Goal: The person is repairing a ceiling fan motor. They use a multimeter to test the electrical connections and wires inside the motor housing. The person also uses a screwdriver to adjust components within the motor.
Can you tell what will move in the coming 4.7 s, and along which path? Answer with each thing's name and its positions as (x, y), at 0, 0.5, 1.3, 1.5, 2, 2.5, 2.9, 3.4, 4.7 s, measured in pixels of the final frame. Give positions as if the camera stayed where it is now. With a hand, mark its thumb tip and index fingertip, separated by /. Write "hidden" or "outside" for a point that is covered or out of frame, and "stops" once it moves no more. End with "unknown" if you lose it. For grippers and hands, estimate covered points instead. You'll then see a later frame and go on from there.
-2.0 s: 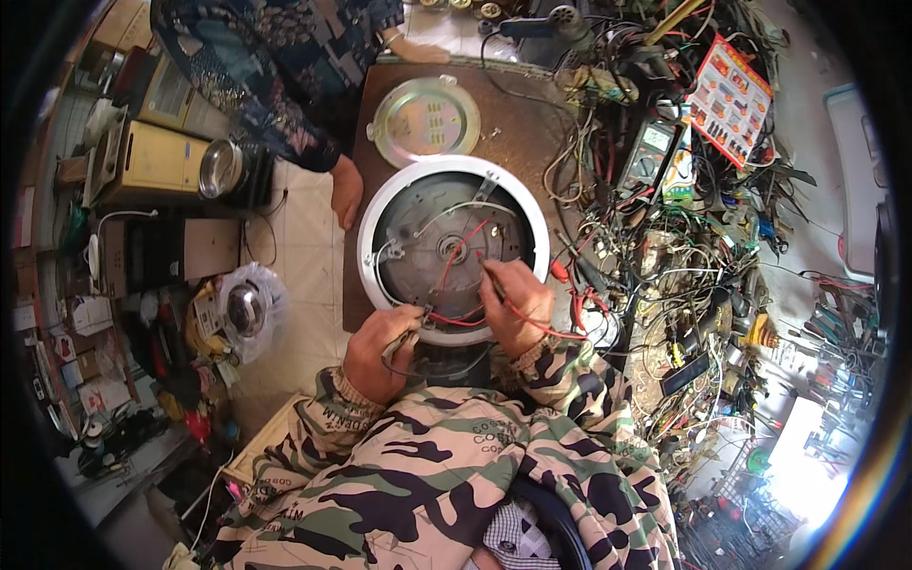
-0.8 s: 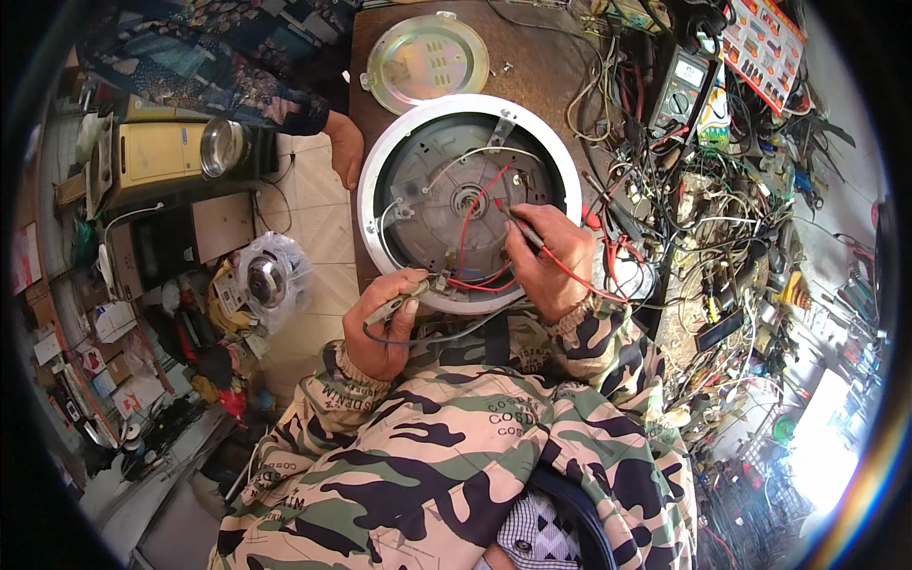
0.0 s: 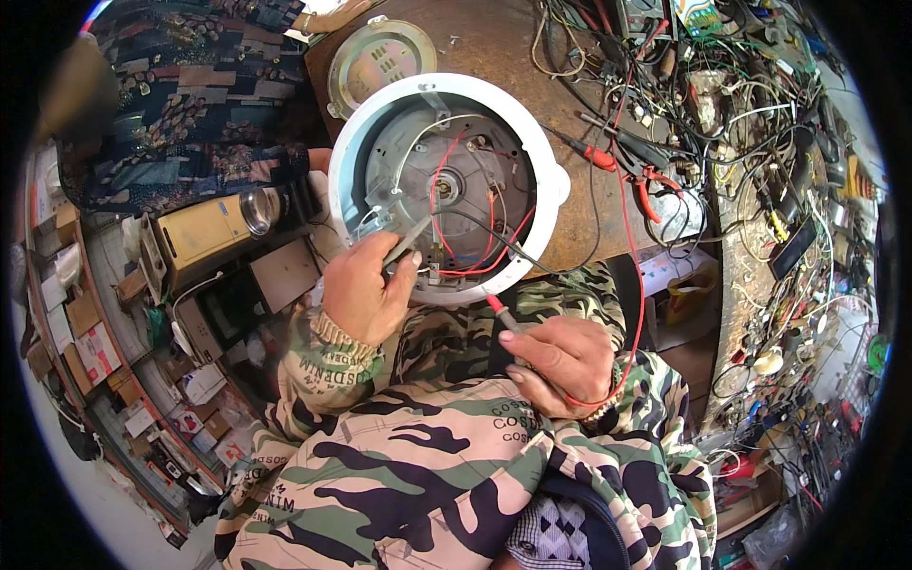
grey multimeter probe with red tip and red lead: (512, 326) (484, 332) (481, 329) (479, 328) (493, 341) (507, 352) (497, 332) (489, 304) (513, 297)
grey multimeter probe with black lead: (406, 241) (421, 242) (422, 246) (416, 242) (386, 265) (392, 292) (420, 290) (430, 284) (459, 323)
left hand: (412, 259)/(401, 249) (431, 263)/(404, 261) (429, 262)/(411, 262) (421, 260)/(405, 262) (391, 273)/(382, 278) (396, 308)/(390, 293) (414, 310)/(421, 278) (419, 307)/(431, 277) (451, 347)/(444, 320)
right hand: (514, 365)/(509, 338) (486, 364)/(484, 343) (484, 353)/(480, 335) (485, 352)/(480, 333) (488, 349)/(487, 329) (488, 351)/(494, 336) (485, 332)/(484, 308) (473, 305)/(474, 285) (499, 292)/(499, 292)

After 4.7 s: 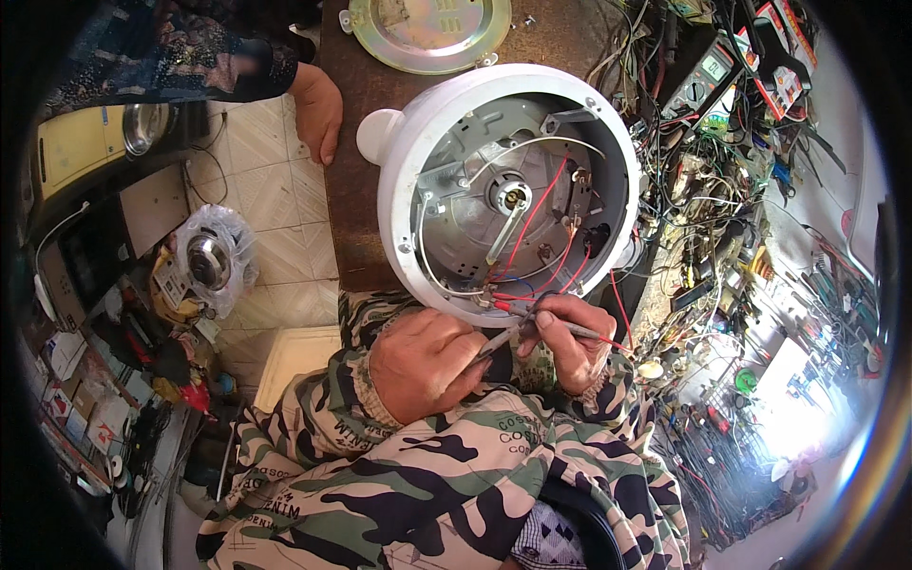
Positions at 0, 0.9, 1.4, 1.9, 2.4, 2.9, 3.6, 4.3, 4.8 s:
grey multimeter probe with red tip and red lead: (553, 322) (550, 339) (564, 345) (572, 350) (547, 355) (535, 359) (569, 352) (535, 366) (536, 353)
grey multimeter probe with black lead: (494, 343) (449, 291) (436, 272) (418, 271) (418, 283) (426, 282) (466, 264) (481, 253) (484, 265)
left hand: (477, 365)/(481, 340) (447, 312)/(439, 292) (443, 293)/(408, 296) (427, 292)/(397, 297) (418, 304)/(404, 294) (424, 299)/(413, 286) (428, 284)/(453, 254) (462, 274)/(475, 242) (477, 277)/(483, 252)
right hand: (542, 317)/(529, 313) (538, 343)/(534, 327) (555, 352)/(551, 337) (564, 357)/(560, 343) (540, 361)/(537, 348) (527, 365)/(529, 347) (564, 357)/(561, 339) (526, 369)/(528, 352) (531, 355)/(528, 337)

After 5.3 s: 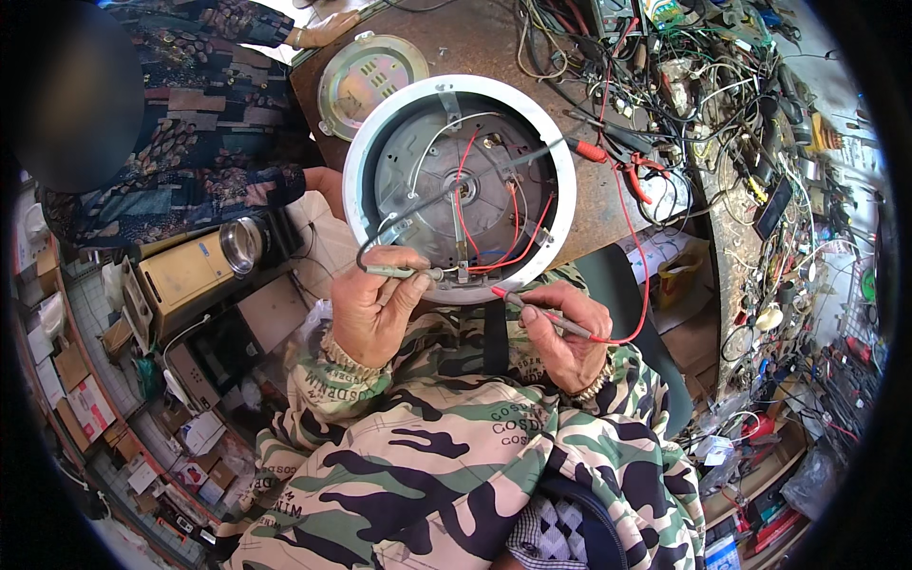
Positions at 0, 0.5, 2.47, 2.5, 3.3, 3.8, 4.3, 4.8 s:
grey multimeter probe with red tip and red lead: (544, 313) (533, 312) (549, 285) (549, 285) (544, 287) (545, 287) (561, 288) (537, 285)
grey multimeter probe with black lead: (398, 271) (410, 282) (448, 270) (448, 270) (446, 271) (446, 271) (451, 273) (437, 276)
left hand: (425, 278)/(421, 263) (439, 283)/(430, 265) (461, 278)/(448, 258) (462, 278)/(448, 258) (461, 281)/(445, 260) (461, 280)/(446, 259) (462, 282)/(452, 266) (455, 283)/(444, 264)
right hand: (526, 313)/(525, 297) (516, 311)/(513, 294) (533, 278)/(533, 276) (533, 278)/(534, 276) (525, 282)/(526, 277) (530, 281)/(529, 278) (530, 290)/(531, 281) (515, 283)/(512, 279)

